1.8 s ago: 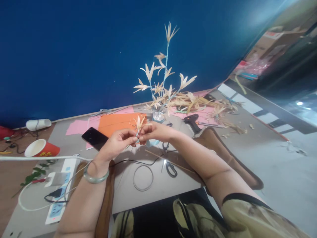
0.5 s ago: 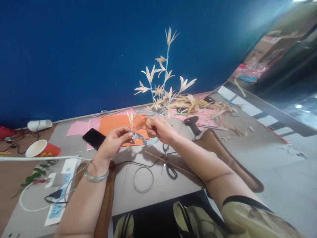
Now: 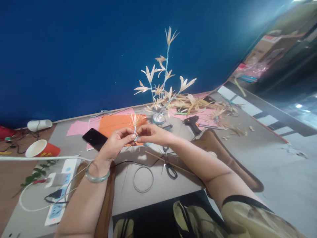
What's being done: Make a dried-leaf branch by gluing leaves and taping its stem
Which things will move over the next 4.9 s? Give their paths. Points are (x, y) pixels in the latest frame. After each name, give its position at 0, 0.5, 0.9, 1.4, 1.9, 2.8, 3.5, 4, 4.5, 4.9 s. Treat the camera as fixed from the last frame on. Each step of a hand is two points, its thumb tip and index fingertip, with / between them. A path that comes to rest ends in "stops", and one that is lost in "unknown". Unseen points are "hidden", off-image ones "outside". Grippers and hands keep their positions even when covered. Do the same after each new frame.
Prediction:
light blue tape strip: (149, 144) (155, 146) (147, 145) (149, 146) (144, 142) (145, 143) stops
left hand: (137, 136)/(135, 136) (138, 138)/(138, 137) (140, 141)/(139, 141) (139, 138)/(138, 138) (137, 133)/(136, 134) (136, 132)/(133, 133) (136, 132)/(135, 134) (138, 132)/(132, 136) (136, 130)/(136, 131) (136, 131)/(132, 133)
right hand: (137, 141)/(137, 139) (138, 140)/(139, 138) (139, 143)/(140, 144) (139, 141)/(140, 140) (136, 136)/(139, 138) (134, 135)/(137, 136) (136, 136)/(142, 136) (134, 138)/(138, 138) (134, 133)/(139, 134) (134, 136)/(136, 137)

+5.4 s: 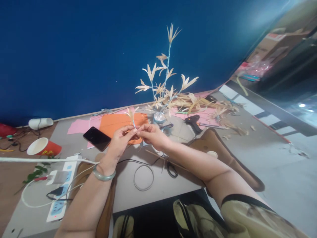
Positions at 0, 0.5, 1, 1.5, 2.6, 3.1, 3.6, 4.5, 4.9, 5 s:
dried-leaf sprig on wire stem: (133, 121) (130, 123) (132, 122) (136, 120) (128, 114) (131, 114) (132, 115) (135, 120) (131, 119) (131, 119)
small dried leaf cluster: hidden hidden hidden hidden hidden hidden (229, 104) (135, 115) (134, 110) (134, 110)
right hand: (136, 132)/(140, 134) (135, 136)/(137, 136) (134, 135)/(136, 136) (137, 131)/(140, 132) (186, 130)/(184, 138) unknown

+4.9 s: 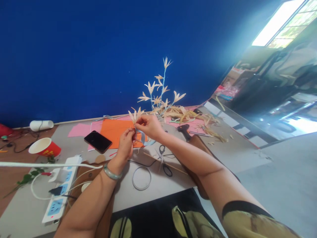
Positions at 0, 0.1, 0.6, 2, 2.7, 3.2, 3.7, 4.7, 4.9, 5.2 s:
dried-leaf sprig on wire stem: (134, 122) (134, 122) (132, 122) (138, 122) (140, 123) (138, 122) (138, 122) (141, 120) stops
light blue tape strip: (146, 141) (146, 141) (146, 142) (142, 132) (145, 135) (141, 133) (141, 134) (148, 142) stops
left hand: (136, 129)/(136, 133) (137, 128)/(137, 131) (136, 128)/(136, 132) (139, 130)/(138, 130) (141, 133)/(139, 133) (140, 132)/(138, 132) stops
right hand: (136, 125)/(137, 126) (136, 124)/(136, 125) (135, 124)/(138, 126) (141, 127)/(144, 135) (144, 133)/(144, 135) (141, 132)/(142, 134) (139, 131)/(140, 133) (141, 130)/(142, 131) stops

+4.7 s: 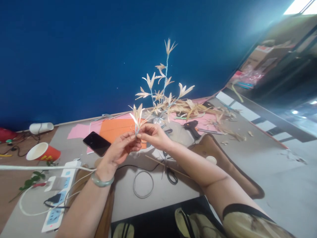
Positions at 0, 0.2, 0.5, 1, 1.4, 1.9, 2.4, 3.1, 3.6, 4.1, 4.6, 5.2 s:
dried-leaf sprig on wire stem: (137, 123) (137, 124) (138, 123) (140, 121) (142, 125) (140, 122) (138, 123) (141, 126) (133, 128) (130, 128) stops
light blue tape strip: (146, 149) (145, 149) (145, 148) (148, 146) (146, 151) (146, 150) (146, 148) (148, 147) (147, 148) (145, 149) (135, 140) (137, 142)
left hand: (137, 135)/(138, 137) (137, 136)/(138, 141) (136, 135)/(136, 140) (136, 135)/(134, 137) (136, 141)/(135, 143) (138, 137)/(137, 141) (136, 136)/(134, 139) (135, 138)/(136, 131) (135, 136)/(133, 136) (134, 135)/(130, 137) stops
right hand: (137, 136)/(139, 136) (137, 136)/(139, 136) (136, 134)/(140, 135) (135, 133)/(138, 136) (136, 136)/(139, 138) (138, 135)/(142, 136) (137, 134)/(140, 134) (135, 139)/(138, 138) (133, 140)/(136, 140) (132, 140)/(135, 141) (135, 139)/(136, 140) (139, 142)/(141, 144)

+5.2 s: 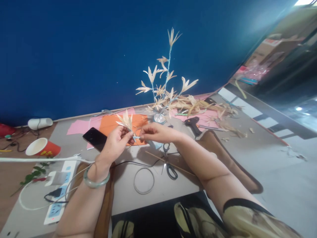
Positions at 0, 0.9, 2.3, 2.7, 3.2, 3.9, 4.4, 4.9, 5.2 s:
dried-leaf sprig on wire stem: (128, 124) (130, 126) (135, 128) (133, 127) (133, 126) (131, 125) (130, 123) (134, 122) (134, 125)
light blue tape strip: (138, 138) (141, 137) (140, 142) (138, 140) (137, 139) (137, 139) (146, 144) (149, 146) (149, 149)
left hand: (135, 130)/(131, 133) (136, 132)/(132, 134) (138, 136)/(135, 139) (136, 135)/(134, 137) (136, 134)/(133, 135) (137, 132)/(133, 134) (137, 132)/(133, 133) (137, 136)/(136, 133) (136, 139)/(138, 135)
right hand: (140, 138)/(142, 140) (142, 138)/(137, 130) (145, 140)/(141, 141) (139, 141)/(141, 142) (137, 141)/(139, 142) (138, 140)/(138, 141) (134, 137)/(137, 137) (135, 139)/(138, 139) (138, 143)/(141, 143)

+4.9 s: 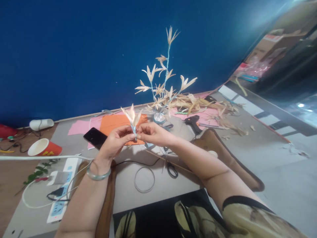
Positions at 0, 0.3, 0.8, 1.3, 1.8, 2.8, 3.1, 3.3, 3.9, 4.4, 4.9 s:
light blue tape strip: (148, 145) (149, 148) (151, 158) (146, 151) (147, 152) (146, 153) (144, 151) (146, 151) (150, 148) stops
left hand: (136, 135)/(136, 133) (136, 139)/(137, 135) (135, 143)/(135, 142) (133, 131)/(130, 135) (135, 132)/(135, 132) (135, 132)/(132, 133) (133, 130)/(131, 131) (133, 130)/(131, 131) (135, 132)/(132, 133) (137, 135)/(136, 137) (136, 134)/(136, 135)
right hand: (135, 138)/(138, 138) (137, 142)/(140, 142) (138, 146)/(141, 145) (134, 135)/(138, 137) (134, 135)/(139, 135) (134, 137)/(137, 136) (137, 134)/(138, 134) (137, 138)/(138, 133) (143, 134)/(143, 137) (145, 131)/(141, 134) (141, 135)/(138, 134)

